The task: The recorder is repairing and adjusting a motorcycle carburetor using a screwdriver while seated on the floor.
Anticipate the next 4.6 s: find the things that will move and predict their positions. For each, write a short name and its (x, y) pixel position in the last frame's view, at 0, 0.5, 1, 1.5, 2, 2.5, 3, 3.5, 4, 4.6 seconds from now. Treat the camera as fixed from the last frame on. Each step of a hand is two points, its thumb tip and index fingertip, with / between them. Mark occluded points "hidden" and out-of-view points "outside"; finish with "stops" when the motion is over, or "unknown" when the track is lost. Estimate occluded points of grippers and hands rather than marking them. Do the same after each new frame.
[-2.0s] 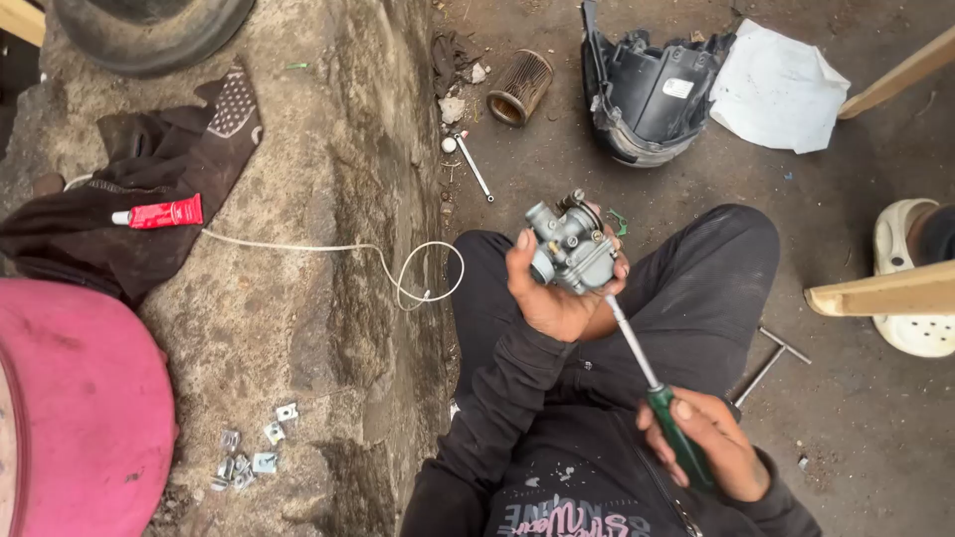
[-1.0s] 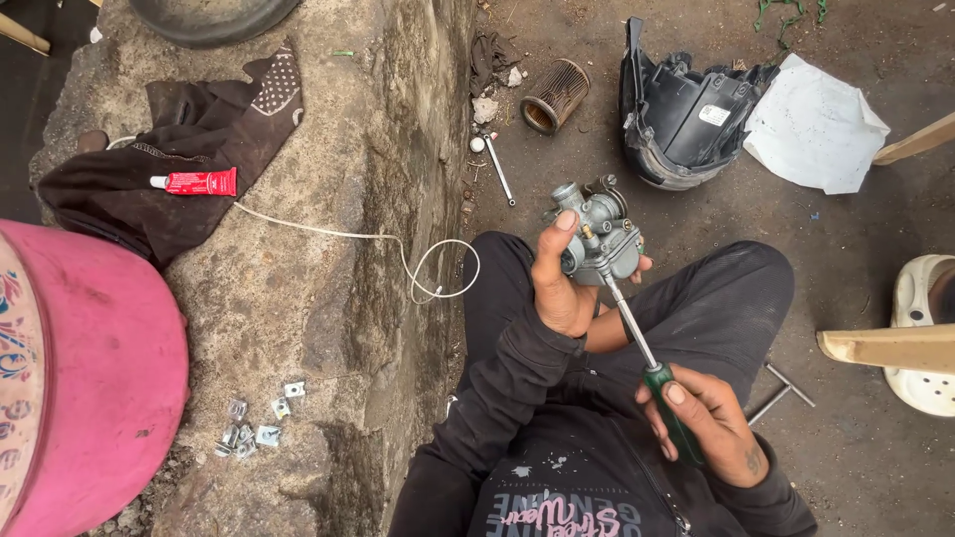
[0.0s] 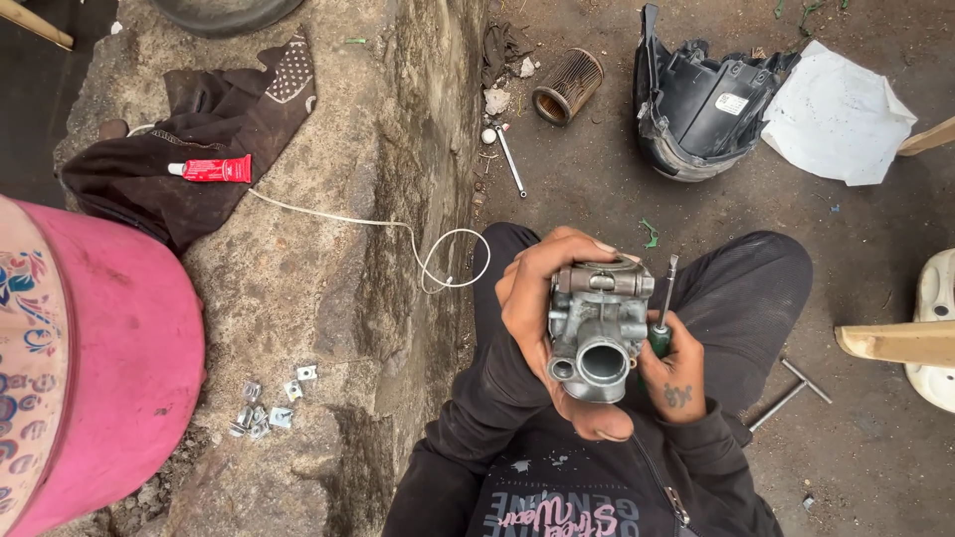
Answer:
silver metal carburetor: (598, 327) (592, 283) (583, 231) (534, 201) (535, 235) (563, 225) (555, 223) (558, 226) (564, 225) (557, 222)
green-handled screwdriver: (660, 328) (660, 335) (670, 320) (658, 328) (644, 342) (632, 358) (640, 356) (651, 353) (648, 352) (680, 316)
left hand: (630, 427)/(598, 243) (598, 356)/(593, 212) (519, 198)/(596, 207) (443, 208)/(543, 165) (495, 225)/(556, 198) (518, 210)/(602, 186) (528, 217)/(578, 169) (539, 222)/(570, 173) (550, 220)/(574, 172) (553, 222)/(544, 181)
right hand: (635, 331)/(635, 320) (629, 337)/(630, 334) (684, 329)/(667, 308) (663, 335)/(654, 316) (655, 357)/(634, 323) (651, 381)/(626, 338) (644, 380)/(634, 332) (667, 373)/(645, 334) (671, 367)/(632, 337) (670, 317)/(707, 327)

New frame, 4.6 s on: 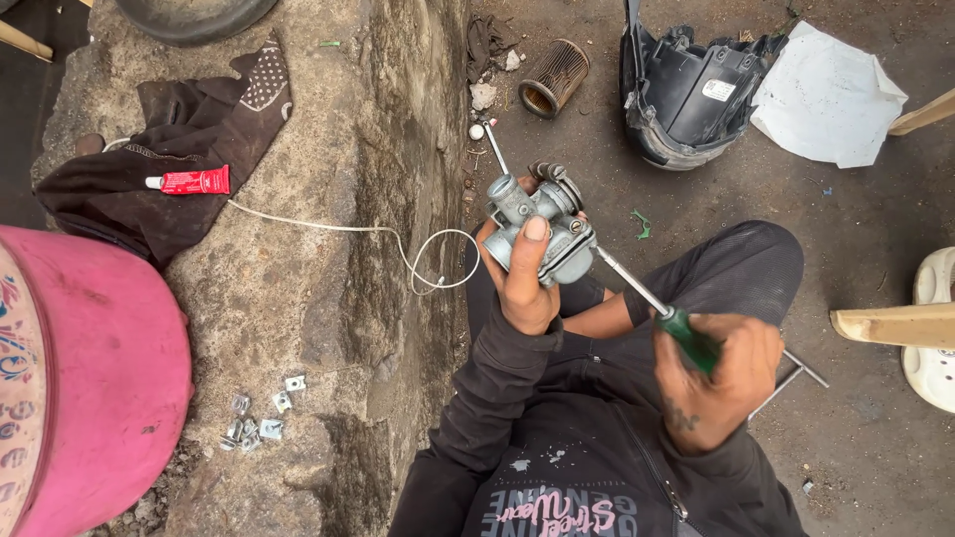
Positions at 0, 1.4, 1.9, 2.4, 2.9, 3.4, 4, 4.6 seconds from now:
silver metal carburetor: (540, 227) (541, 285) (523, 261) (522, 260) (518, 256) (522, 255) (508, 249) (497, 246)
green-handled screwdriver: (668, 315) (627, 337) (630, 385) (616, 365) (616, 355) (626, 354) (634, 328) (631, 314)
left hand: (535, 228)/(526, 185) (450, 267)/(553, 242) (488, 249)/(540, 218) (493, 249)/(537, 214) (504, 242)/(530, 210) (514, 237)/(533, 210) (516, 241)/(497, 204) (446, 235)/(498, 206)
right hand: (659, 316)/(696, 326) (621, 333)/(608, 336) (650, 406)/(622, 383) (629, 386)/(609, 361) (630, 374)/(611, 355) (640, 373)/(621, 357) (636, 339)/(663, 335) (624, 336)/(639, 323)

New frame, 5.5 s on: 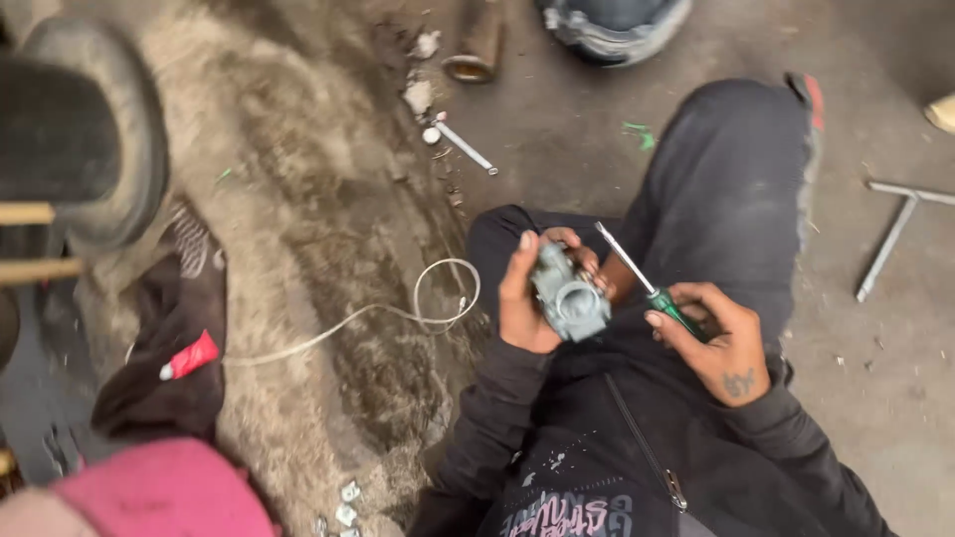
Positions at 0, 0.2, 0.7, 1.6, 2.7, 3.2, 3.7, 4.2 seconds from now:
silver metal carburetor: (569, 292) (540, 270) (485, 265) (454, 256) (446, 263) (448, 266) (451, 264) (434, 267)
green-handled screwdriver: (657, 297) (668, 310) (601, 350) (596, 328) (573, 324) (571, 330) (574, 331) (561, 325)
left hand: (521, 240)/(570, 247) (489, 230)/(540, 233) (410, 248)/(470, 234) (377, 257)/(436, 227) (373, 268)/(424, 239) (378, 269)/(427, 246) (378, 267)/(429, 244) (362, 271)/(411, 244)
right hand: (656, 321)/(666, 296) (686, 329)/(663, 316) (621, 354)/(591, 366) (617, 312)/(612, 361) (596, 308)/(593, 353) (593, 316)/(591, 362) (597, 315)/(593, 363) (573, 342)/(576, 312)

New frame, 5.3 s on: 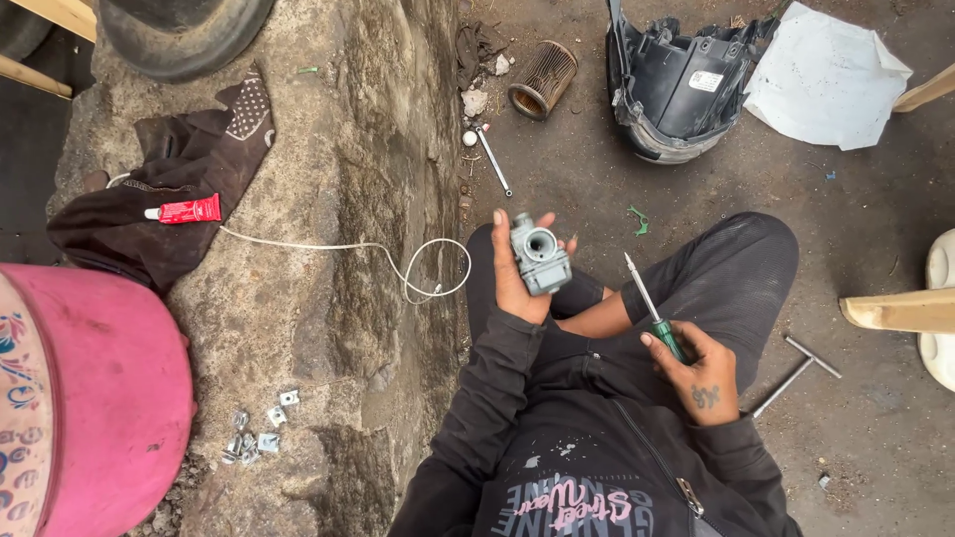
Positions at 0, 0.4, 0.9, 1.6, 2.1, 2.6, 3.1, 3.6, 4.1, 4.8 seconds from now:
silver metal carburetor: (540, 255) (542, 279) (557, 227) (573, 230) (569, 224) (564, 222) (557, 220) (553, 223) (556, 244) (575, 270)
green-handled screwdriver: (658, 324) (667, 315) (659, 319) (630, 353) (625, 346) (619, 348) (646, 324) (653, 324) (679, 318) (695, 321)
left hand: (489, 222)/(541, 220) (491, 247)/(555, 248) (509, 203)/(575, 182) (532, 199)/(591, 190) (523, 193)/(590, 185) (518, 201)/(583, 181) (519, 200)/(571, 179) (543, 224)/(547, 170) (549, 291)/(569, 191) (542, 234)/(587, 233)
right hand: (647, 338)/(656, 330) (655, 327)/(666, 317) (648, 333)/(654, 325) (645, 361)/(619, 381) (641, 352)/(614, 376) (632, 356)/(607, 378) (640, 335)/(671, 327) (651, 338)/(666, 327) (685, 332)/(671, 328) (700, 333)/(681, 330)

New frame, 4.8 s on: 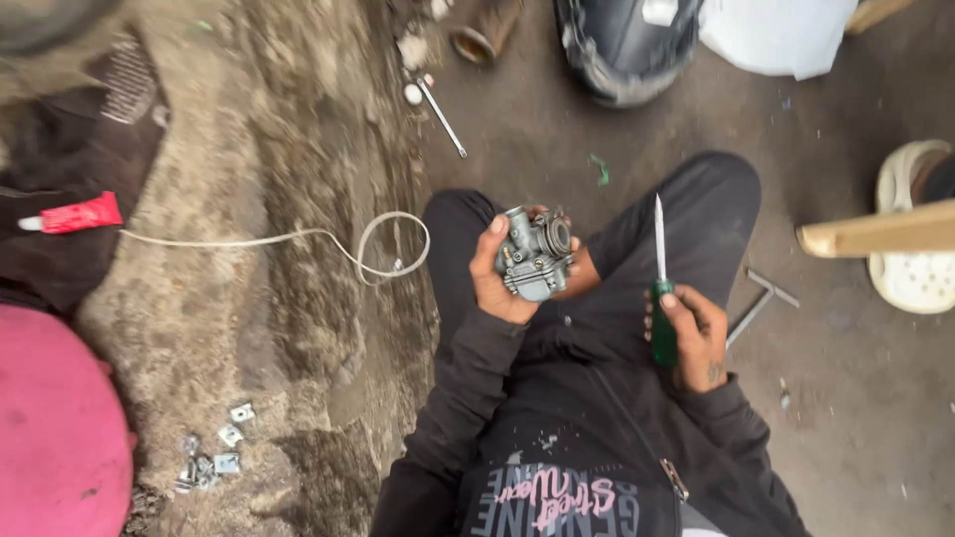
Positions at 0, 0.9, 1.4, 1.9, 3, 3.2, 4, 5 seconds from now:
silver metal carburetor: (534, 254) (524, 193) (520, 190) (511, 189) (512, 204) (520, 210) (528, 224) (524, 215)
green-handled screwdriver: (661, 285) (612, 319) (603, 318) (601, 312) (654, 301) (654, 283) (634, 264) (620, 237)
left hand: (494, 220)/(542, 212) (460, 153)/(506, 151) (452, 154)/(508, 147) (444, 155)/(486, 149) (448, 171)/(487, 158) (464, 178)/(496, 160) (502, 201)/(499, 176) (485, 186)/(495, 168)
right hand: (668, 297)/(648, 296) (641, 326)/(601, 346) (630, 315)/(588, 349) (624, 324)/(589, 339) (627, 296)/(663, 287) (596, 294)/(601, 266) (574, 268)/(575, 248) (575, 258)/(580, 246)

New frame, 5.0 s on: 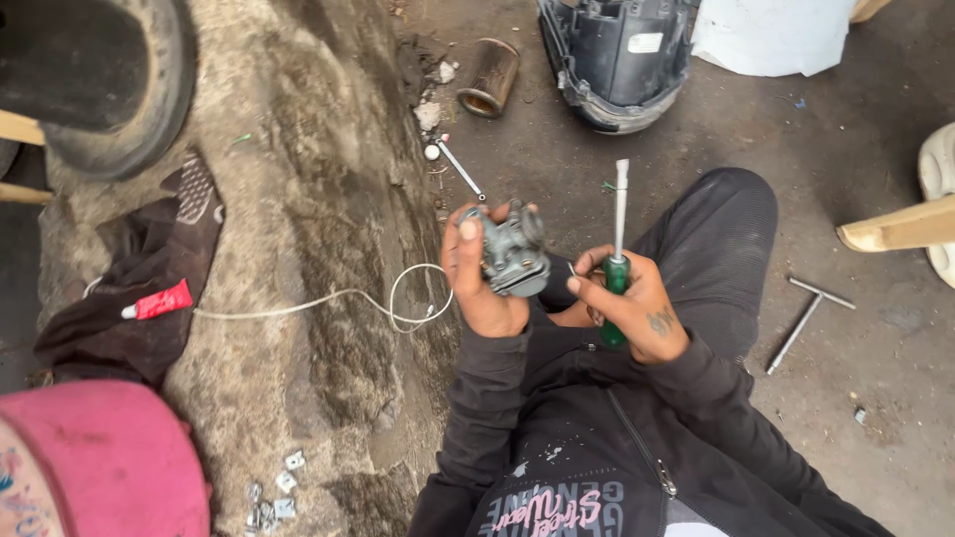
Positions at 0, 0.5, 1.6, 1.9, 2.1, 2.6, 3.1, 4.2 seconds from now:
silver metal carburetor: (510, 251) (502, 295) (549, 242) (491, 238) (515, 309) (499, 256) (510, 236) (471, 237)
green-handled screwdriver: (616, 261) (607, 207) (651, 200) (663, 192) (671, 187) (642, 279) (627, 352) (615, 338)
left hand: (468, 228)/(481, 210) (466, 270)/(486, 268) (511, 218)/(551, 216) (392, 212)/(494, 169) (444, 375)/(504, 247) (461, 252)/(507, 214) (488, 238)/(524, 168) (490, 229)/(476, 176)
right hand: (574, 285)/(578, 273) (588, 211)/(594, 218) (632, 199)/(634, 202) (612, 203)/(609, 209) (646, 190)/(647, 192) (660, 297)/(636, 273) (648, 377)/(616, 339) (645, 354)/(603, 319)

